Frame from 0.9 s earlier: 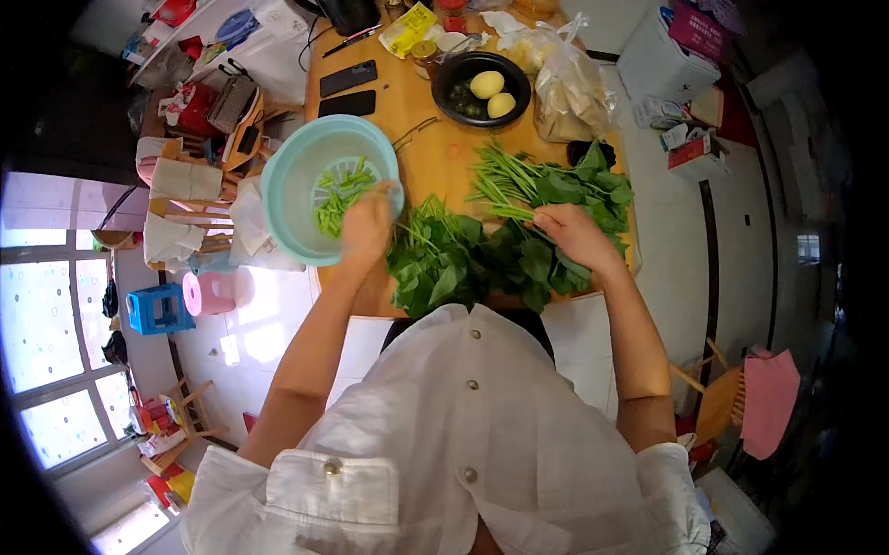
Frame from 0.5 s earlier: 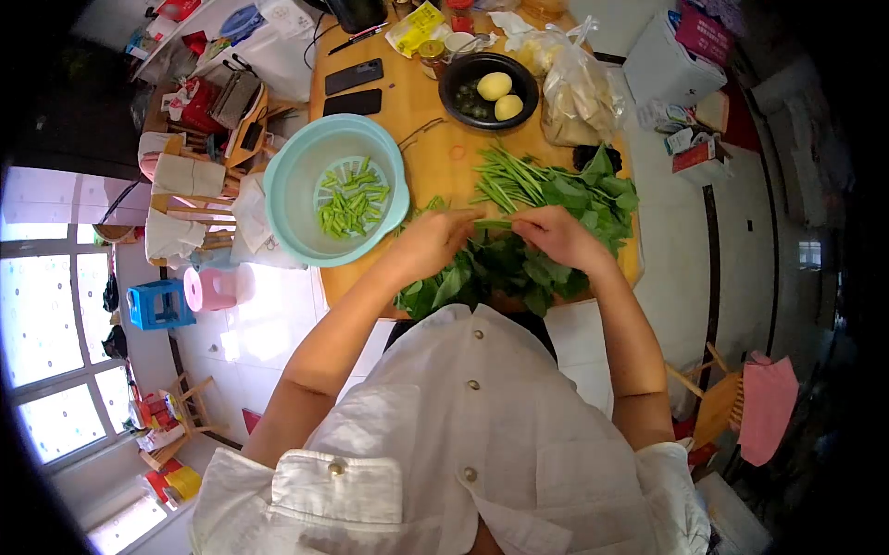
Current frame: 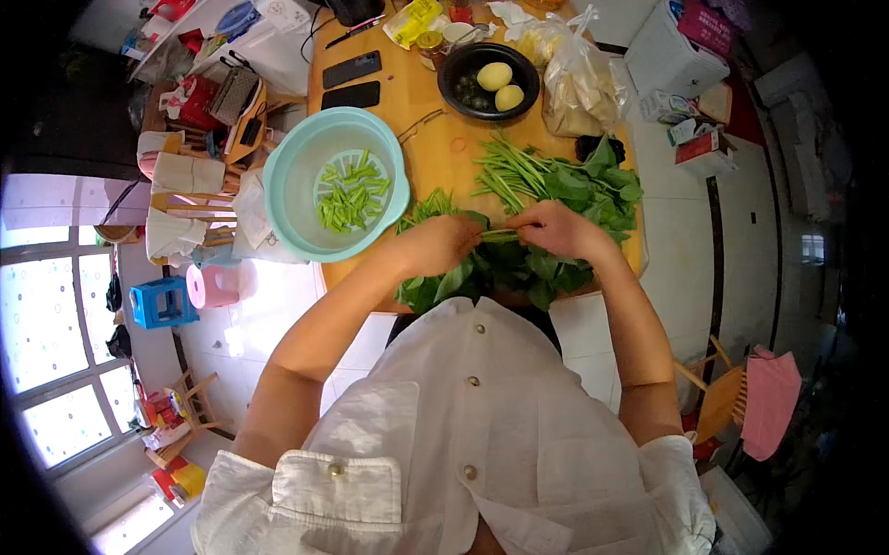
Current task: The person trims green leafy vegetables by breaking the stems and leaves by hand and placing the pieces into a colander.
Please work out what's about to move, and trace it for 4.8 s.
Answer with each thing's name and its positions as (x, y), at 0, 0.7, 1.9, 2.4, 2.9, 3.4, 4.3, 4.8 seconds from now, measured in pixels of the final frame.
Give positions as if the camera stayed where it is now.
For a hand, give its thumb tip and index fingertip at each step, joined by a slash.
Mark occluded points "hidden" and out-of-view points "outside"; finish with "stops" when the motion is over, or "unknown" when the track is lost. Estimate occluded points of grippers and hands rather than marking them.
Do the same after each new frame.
bunch of dark leafy greens with stems: (525, 262) (526, 260) (518, 262) (510, 260) (501, 265) (483, 271) (478, 255) (465, 275)
pile of trimmed leafy greens: (439, 264) (439, 264) (439, 264) (439, 264) (439, 264) (439, 264) (439, 264) (419, 251)
left hand: (477, 243)/(480, 239) (391, 187)/(397, 190) (457, 228)/(453, 221) (420, 200)/(433, 196) (432, 217)/(427, 223) (365, 216)/(354, 187) (478, 268)/(460, 241) (430, 255)/(421, 240)
right hand: (515, 227)/(515, 236) (522, 218)/(520, 228) (494, 227)/(501, 238) (495, 222)/(502, 223) (491, 229)/(496, 231) (470, 224)/(470, 220) (520, 217)/(527, 203) (458, 240)/(445, 227)

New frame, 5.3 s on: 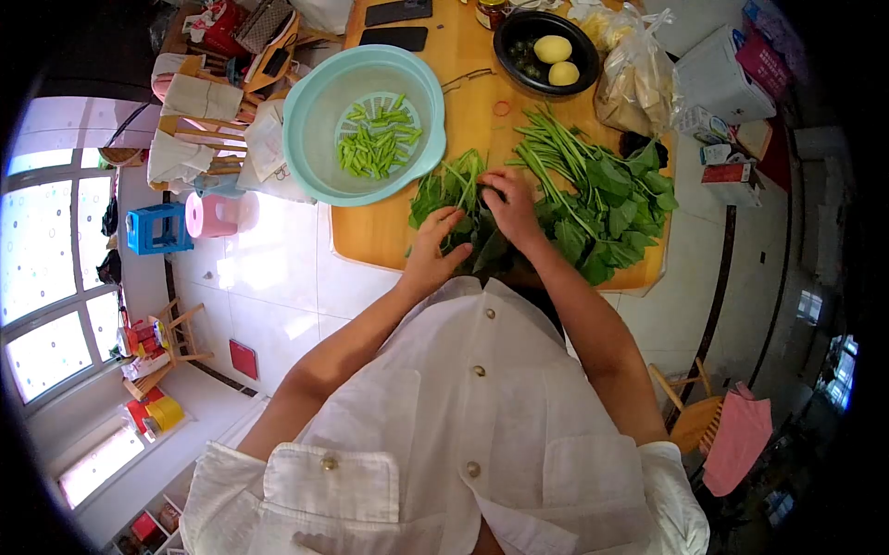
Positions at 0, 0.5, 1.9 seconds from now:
pile of trimmed leafy greens: (453, 211) (462, 234) (475, 239)
left hand: (467, 247)/(460, 215) (446, 202)/(454, 195) (448, 204)/(436, 204)
right hand: (483, 193)/(480, 182) (461, 199)/(457, 213) (464, 202)/(462, 217)

